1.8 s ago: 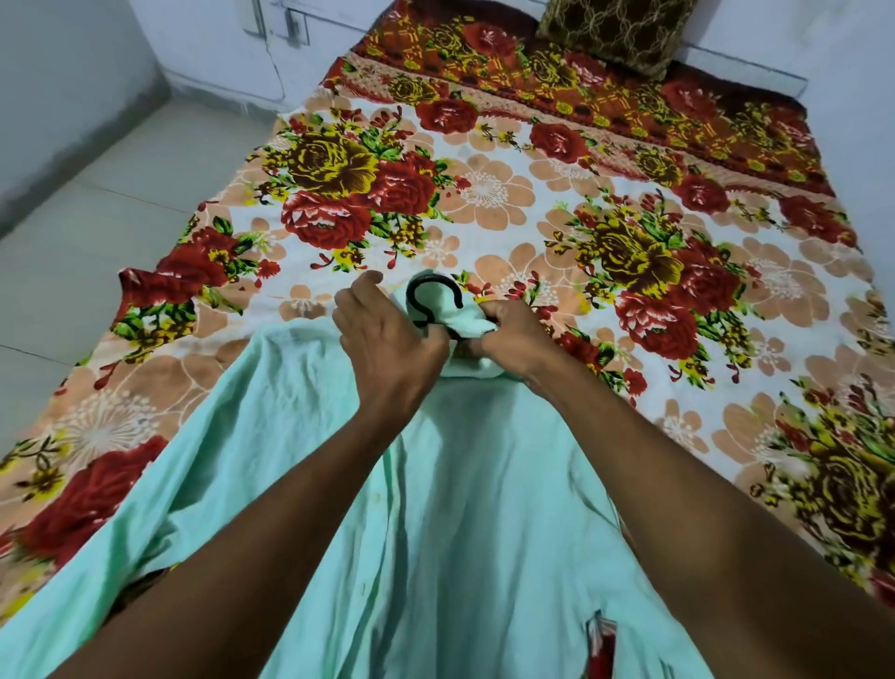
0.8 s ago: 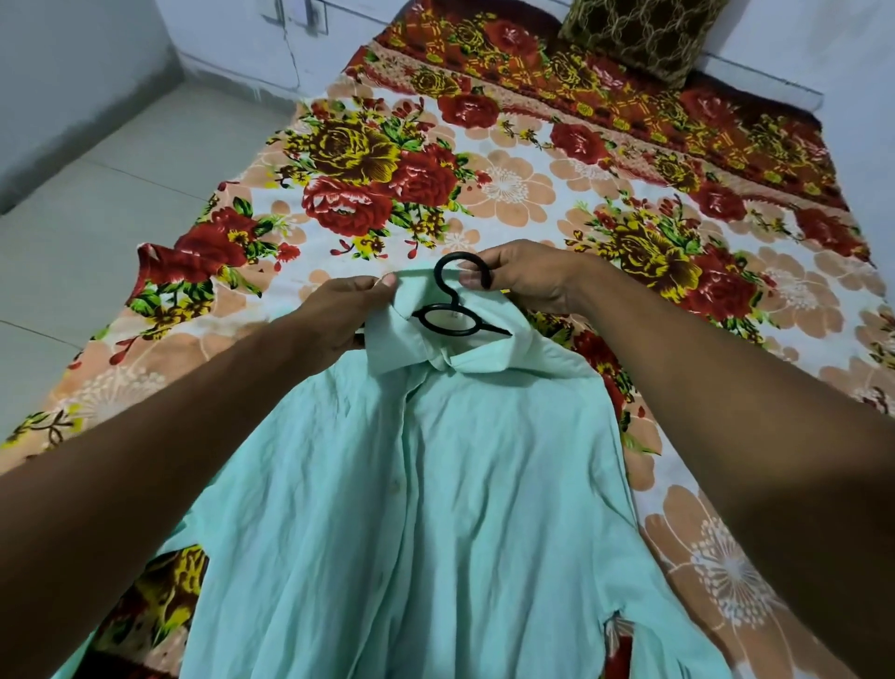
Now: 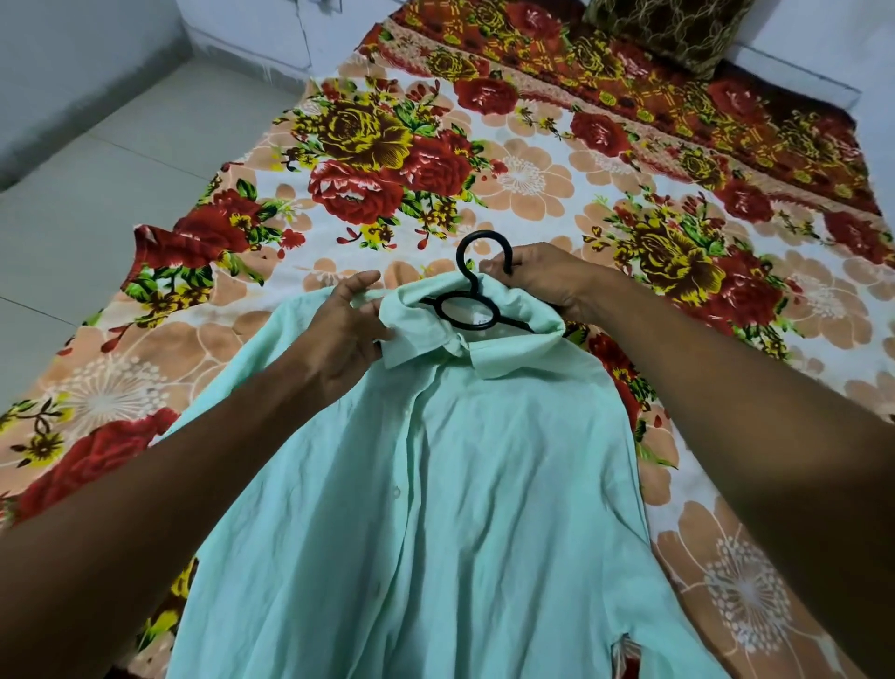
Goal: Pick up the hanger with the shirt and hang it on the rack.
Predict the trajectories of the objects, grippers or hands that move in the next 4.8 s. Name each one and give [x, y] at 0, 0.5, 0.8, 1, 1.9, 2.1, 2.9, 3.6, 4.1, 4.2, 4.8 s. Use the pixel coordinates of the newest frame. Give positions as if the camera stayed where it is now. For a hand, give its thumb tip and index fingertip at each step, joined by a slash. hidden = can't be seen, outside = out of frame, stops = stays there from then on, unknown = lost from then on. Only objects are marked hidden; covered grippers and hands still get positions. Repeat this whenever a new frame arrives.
left hand: [385, 338]/[386, 280] [400, 348]/[388, 300] [398, 348]/[385, 303] [388, 358]/[376, 316] [468, 310]/[463, 287] [458, 302]/[464, 286] [458, 305]/[462, 289] [438, 332]/[438, 284] [376, 318]/[389, 307] [380, 313]/[394, 304] unknown
right hand: [478, 267]/[476, 283] [435, 234]/[433, 232] [426, 308]/[414, 289] [426, 280]/[419, 274] [486, 305]/[496, 273] [536, 335]/[540, 310] [491, 344]/[492, 340] [493, 311]/[509, 339] [524, 368]/[516, 343] [534, 359]/[529, 340] unknown

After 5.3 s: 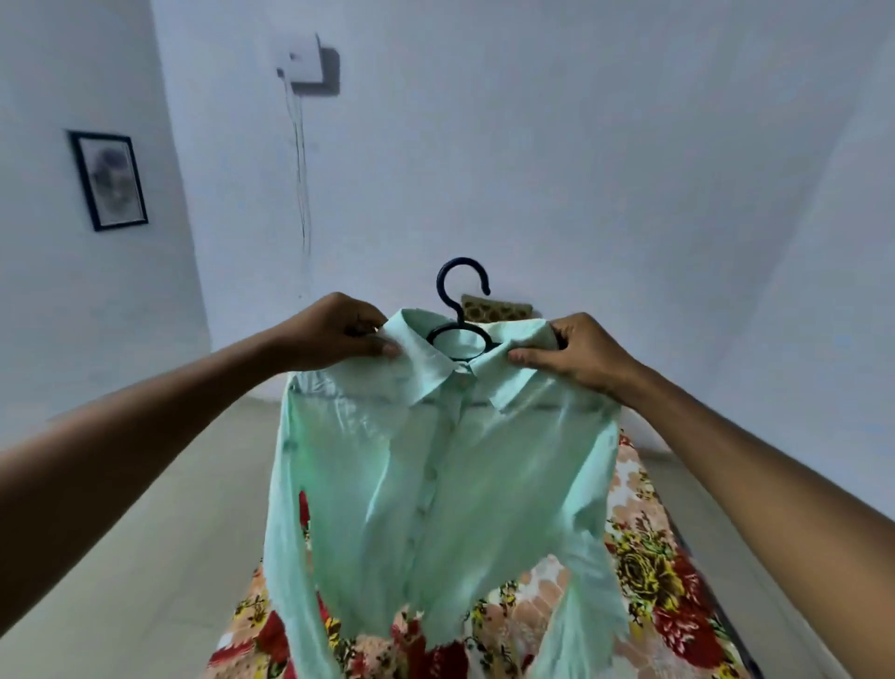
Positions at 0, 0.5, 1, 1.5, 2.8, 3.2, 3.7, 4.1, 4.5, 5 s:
mint green shirt on a black hanger: [441, 476] [480, 508] [553, 542] [538, 565] [507, 509] [508, 507] [513, 489] [566, 498] [532, 512] [474, 578]
left hand: [392, 350]/[386, 348] [302, 262]/[318, 262] [343, 262]/[360, 218] [520, 174]/[507, 144] [482, 122]/[478, 104] [489, 127]/[481, 109] [497, 144]/[487, 131] [472, 139]/[445, 129] [395, 151]/[406, 138] [304, 134]/[169, 132]
right hand: [510, 356]/[522, 358] [615, 226]/[633, 245] [721, 171]/[714, 176] [701, 161]/[739, 163] [814, 264]/[806, 224] [806, 192]/[790, 188] [749, 219]/[734, 197] [729, 161]/[735, 165] [682, 172]/[672, 170] [577, 177]/[570, 169]

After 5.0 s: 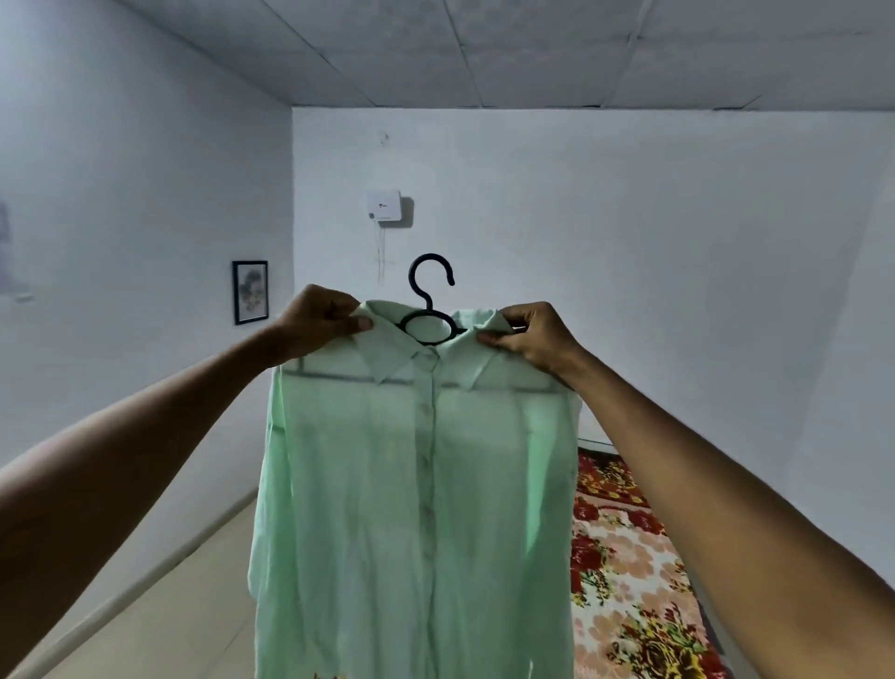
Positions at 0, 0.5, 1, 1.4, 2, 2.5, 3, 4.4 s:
mint green shirt on a black hanger: [424, 504] [164, 602] hidden hidden hidden hidden hidden hidden
left hand: [372, 327]/[333, 331] outside unknown
right hand: [478, 337]/[480, 331] [218, 366]/[226, 364] unknown

